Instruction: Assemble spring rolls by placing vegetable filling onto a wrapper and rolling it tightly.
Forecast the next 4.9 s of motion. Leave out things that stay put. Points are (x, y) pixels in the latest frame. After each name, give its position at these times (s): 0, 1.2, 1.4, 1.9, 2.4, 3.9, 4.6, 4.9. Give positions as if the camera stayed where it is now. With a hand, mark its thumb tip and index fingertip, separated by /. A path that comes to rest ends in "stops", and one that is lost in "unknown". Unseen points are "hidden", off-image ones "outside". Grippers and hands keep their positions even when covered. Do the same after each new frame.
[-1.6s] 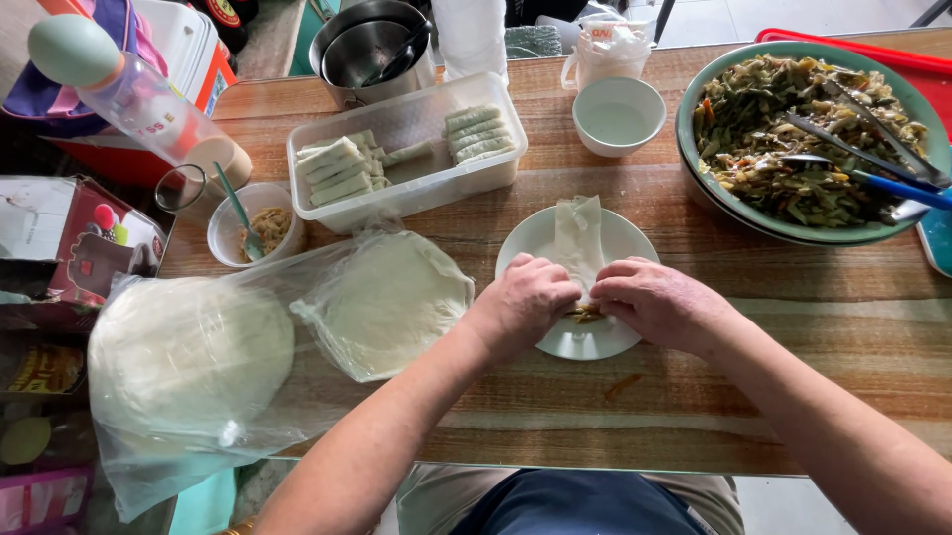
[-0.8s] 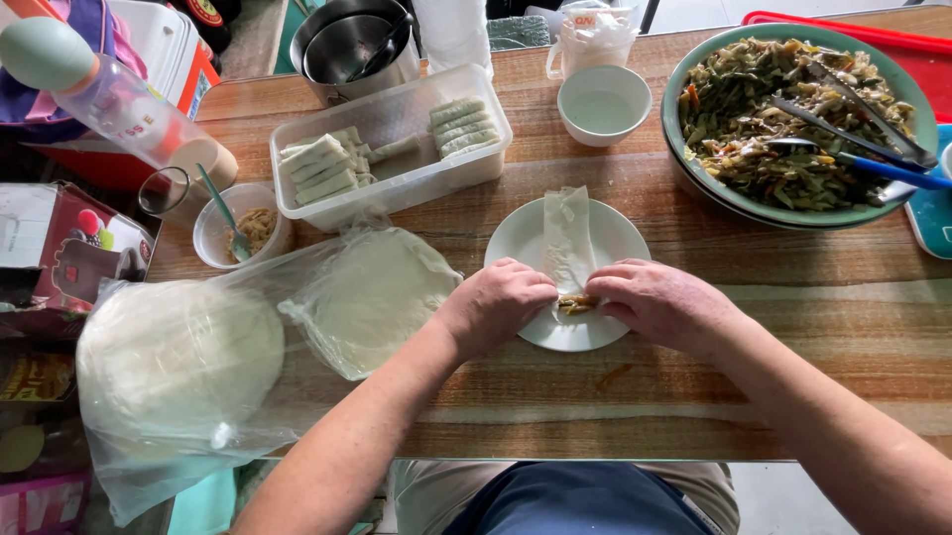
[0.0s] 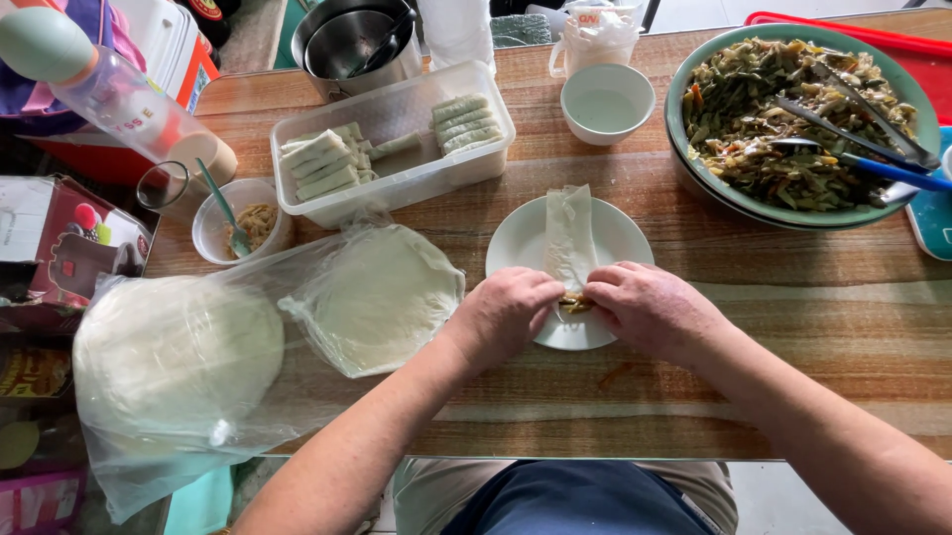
left hand: (552, 311)/(561, 295) (559, 292)/(560, 291) (556, 289)/(560, 286) (555, 281)/(546, 277) (556, 306)/(565, 295) (571, 305)/(579, 298) (566, 313)/(568, 308) (563, 318)/(573, 306)
right hand: (595, 315)/(585, 296) (592, 303)/(582, 294) (590, 296)/(585, 291) (586, 287)/(582, 274) (586, 277)/(585, 267) (572, 181)/(581, 176) (599, 211)/(603, 201) (576, 214)/(573, 207)

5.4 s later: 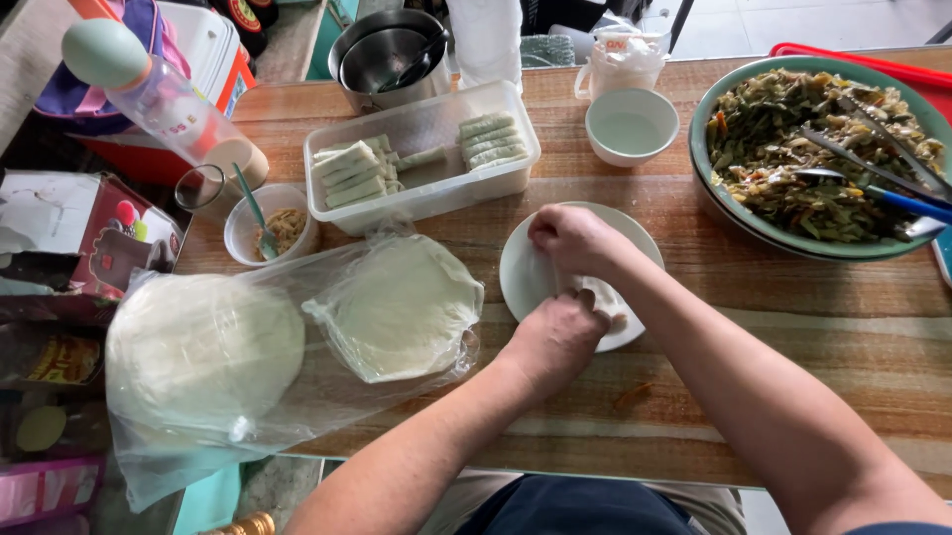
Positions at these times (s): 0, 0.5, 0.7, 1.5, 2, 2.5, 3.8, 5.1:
spring roll wrapper with vegetable filling: (593, 293) (585, 270) (576, 266) (582, 267) (583, 264) (580, 262) stops
left hand: (588, 328)/(615, 318) (584, 327)/(599, 322) (581, 320)/(595, 311) (571, 320)/(584, 318) (573, 319)/(577, 318) (572, 316)/(579, 311) (576, 308)/(582, 302) (584, 287)/(579, 284)
right hand: (534, 231)/(534, 228) (603, 292)/(602, 285) (605, 321)/(599, 315) (611, 314)/(599, 310) (606, 314)/(600, 309) (623, 325)/(600, 312) (600, 299)/(595, 291) (595, 298)/(589, 291)

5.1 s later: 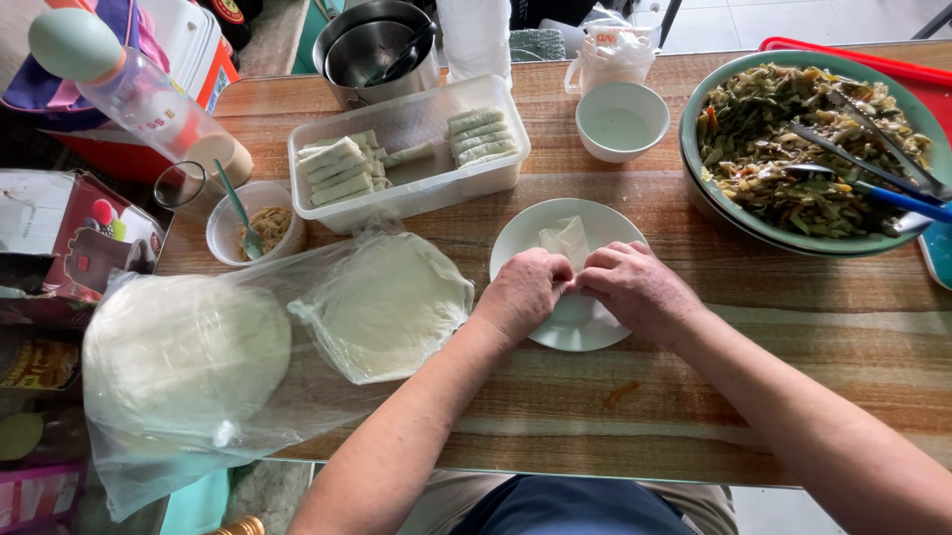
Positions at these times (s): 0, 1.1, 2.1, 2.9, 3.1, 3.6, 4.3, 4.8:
left hand: (572, 282)/(568, 278) (549, 280)/(561, 282) (559, 270)/(568, 274) (560, 273)/(566, 271) (565, 263)/(569, 269) (563, 268)/(568, 267) (555, 275)/(565, 274) (553, 284)/(568, 273)
right hand: (584, 292)/(578, 286) (585, 277)/(578, 272) (594, 281)/(591, 274) (595, 273)/(587, 268) (590, 274)/(585, 265) (603, 256)/(595, 248) (588, 181)/(578, 178) (592, 128)/(597, 132)

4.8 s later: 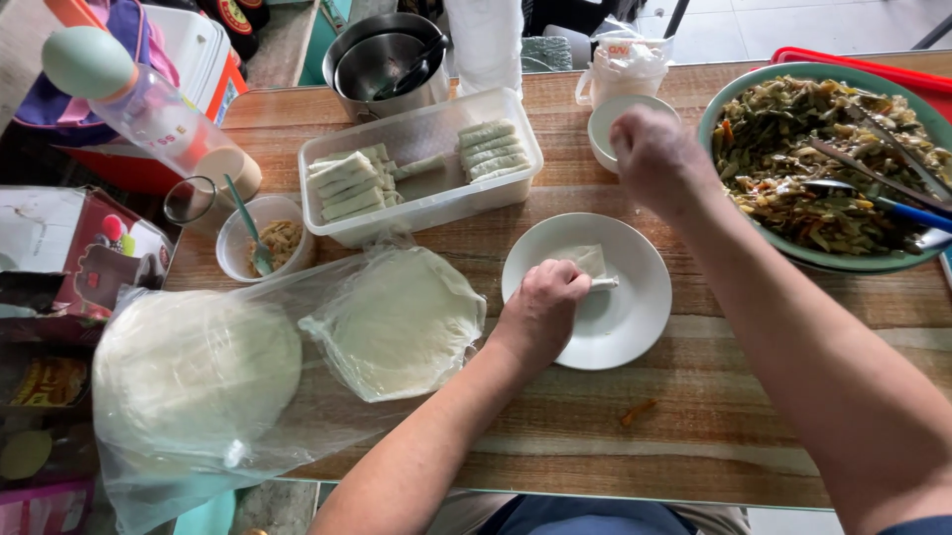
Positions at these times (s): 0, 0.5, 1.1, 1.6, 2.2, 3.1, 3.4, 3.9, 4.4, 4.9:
spring roll wrapper with vegetable filling: (588, 270) (588, 274) (586, 269) (591, 268) (588, 264) (587, 264) (588, 258) (583, 254) (586, 250) (582, 245)
left hand: (567, 300)/(582, 288) (564, 307)/(583, 279) (571, 293)/(580, 293) (577, 282)/(582, 279) (580, 278)/(581, 280) (579, 271)/(583, 273) (571, 274)/(570, 277) (569, 268)/(570, 268) (572, 261)/(570, 262) (566, 260)/(568, 262)
right hand: (606, 141)/(610, 146) (566, 240)/(550, 236) (600, 272)/(594, 260) (602, 286)/(597, 282) (611, 283)/(599, 285) (597, 277)/(594, 270) (596, 270)/(588, 267) (593, 265)/(586, 262) (596, 257)/(587, 254) (597, 258)/(584, 245)

